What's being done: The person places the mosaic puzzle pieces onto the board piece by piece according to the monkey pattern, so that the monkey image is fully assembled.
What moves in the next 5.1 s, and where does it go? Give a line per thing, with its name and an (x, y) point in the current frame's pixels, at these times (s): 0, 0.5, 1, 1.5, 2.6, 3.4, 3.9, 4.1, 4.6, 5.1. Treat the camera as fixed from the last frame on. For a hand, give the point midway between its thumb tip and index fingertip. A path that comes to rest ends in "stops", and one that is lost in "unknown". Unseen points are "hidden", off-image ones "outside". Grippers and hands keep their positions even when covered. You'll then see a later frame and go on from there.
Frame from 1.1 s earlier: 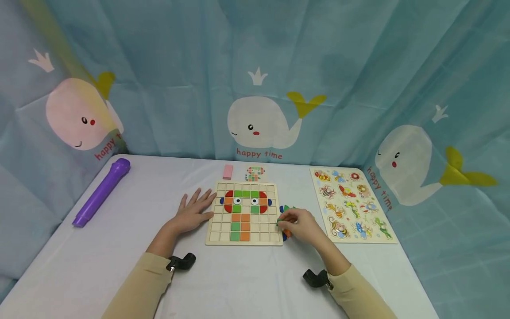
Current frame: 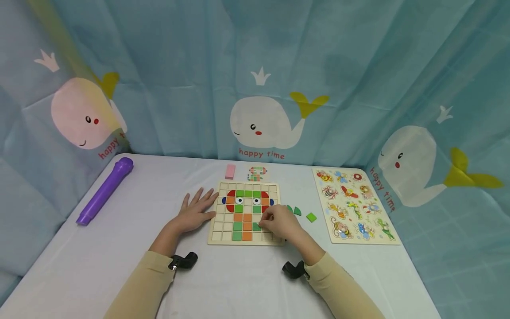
light green square tile: (312, 217) (311, 216) (311, 216) (310, 215) (294, 215) (268, 216) (251, 216) (246, 217) (234, 223) (228, 225)
right hand: (255, 226) (278, 218) (295, 215) (300, 217) (290, 219) (262, 215) (246, 216) (241, 217) (228, 221) (222, 224)

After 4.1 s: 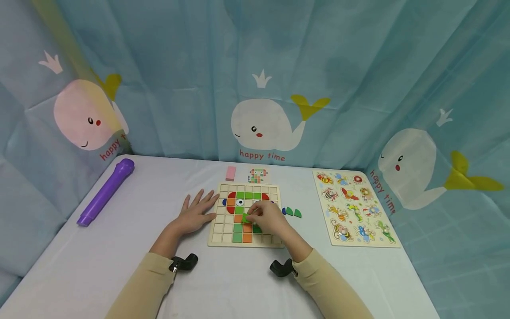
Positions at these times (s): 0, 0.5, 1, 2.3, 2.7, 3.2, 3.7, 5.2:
light green square tile: (246, 219) (235, 224) (228, 226) stops
green quarter-circle tile: (289, 212) (289, 212) (289, 212) (289, 212) (289, 212) (290, 211) (290, 211) (249, 212)
right hand: (241, 219) (228, 223) (222, 226) (257, 216) (274, 213) (283, 213) (283, 214) (245, 212)

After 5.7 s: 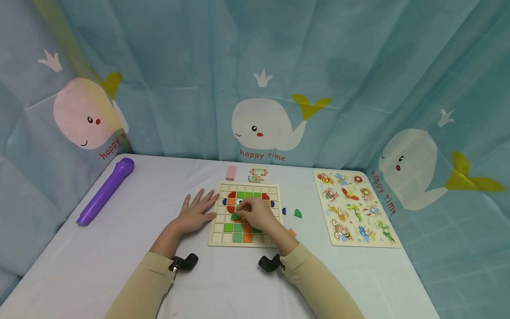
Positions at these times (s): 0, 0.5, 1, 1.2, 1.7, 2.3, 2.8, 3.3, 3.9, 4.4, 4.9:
orange square tile: (292, 232) (292, 232) (292, 232) (292, 232) (292, 232) (292, 232) (291, 234) (294, 228) (273, 216) (253, 218) (239, 225)
right hand: (231, 214) (223, 218) (228, 216) (238, 215) (262, 215) (280, 227) (285, 237) (286, 231) (264, 219) (248, 218) (233, 227)

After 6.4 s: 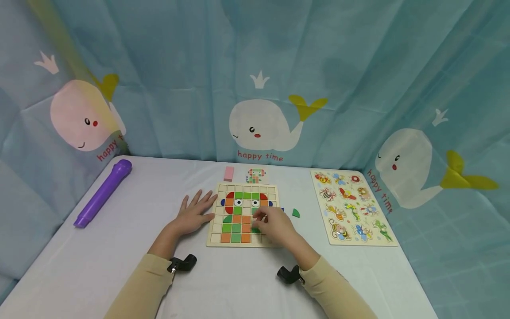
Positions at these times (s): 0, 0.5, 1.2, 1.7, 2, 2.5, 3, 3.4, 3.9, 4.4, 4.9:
green quarter-circle tile: (296, 214) (296, 212) (296, 211) (294, 210) (280, 209) (245, 225) (218, 232) (215, 237) stops
right hand: (247, 224) (270, 217) (288, 212) (284, 214) (270, 213) (240, 226) (213, 234) (211, 236) (224, 225) (242, 218) (271, 227)

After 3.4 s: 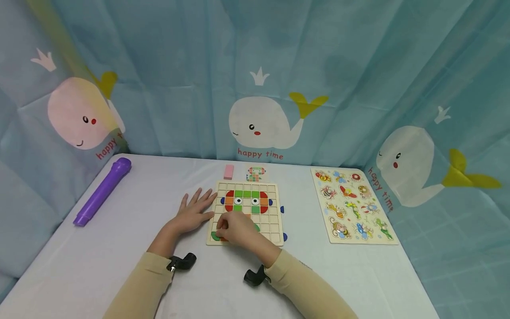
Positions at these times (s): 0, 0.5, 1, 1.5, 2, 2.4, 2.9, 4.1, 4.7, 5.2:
blue semicircle tile: (285, 237) (285, 237) (285, 237) (285, 237) (285, 236) (285, 229) (264, 218) (214, 226) stops
right hand: (211, 235) (224, 224) (242, 217) (271, 226) (279, 240) (280, 233) (259, 220) (208, 225) (234, 211) (266, 208)

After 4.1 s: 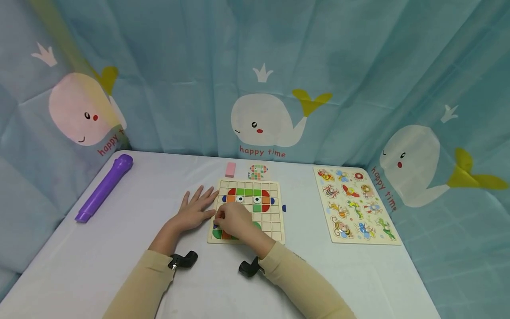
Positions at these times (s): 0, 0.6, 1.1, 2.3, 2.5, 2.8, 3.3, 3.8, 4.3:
blue semicircle tile: (284, 207) (284, 207) hidden (282, 208) (277, 208) (264, 206) (248, 211) (228, 217) (218, 216)
right hand: (210, 223) (236, 210) (268, 206) (276, 211) (270, 211) (257, 208) (241, 211) (221, 215) (211, 215)

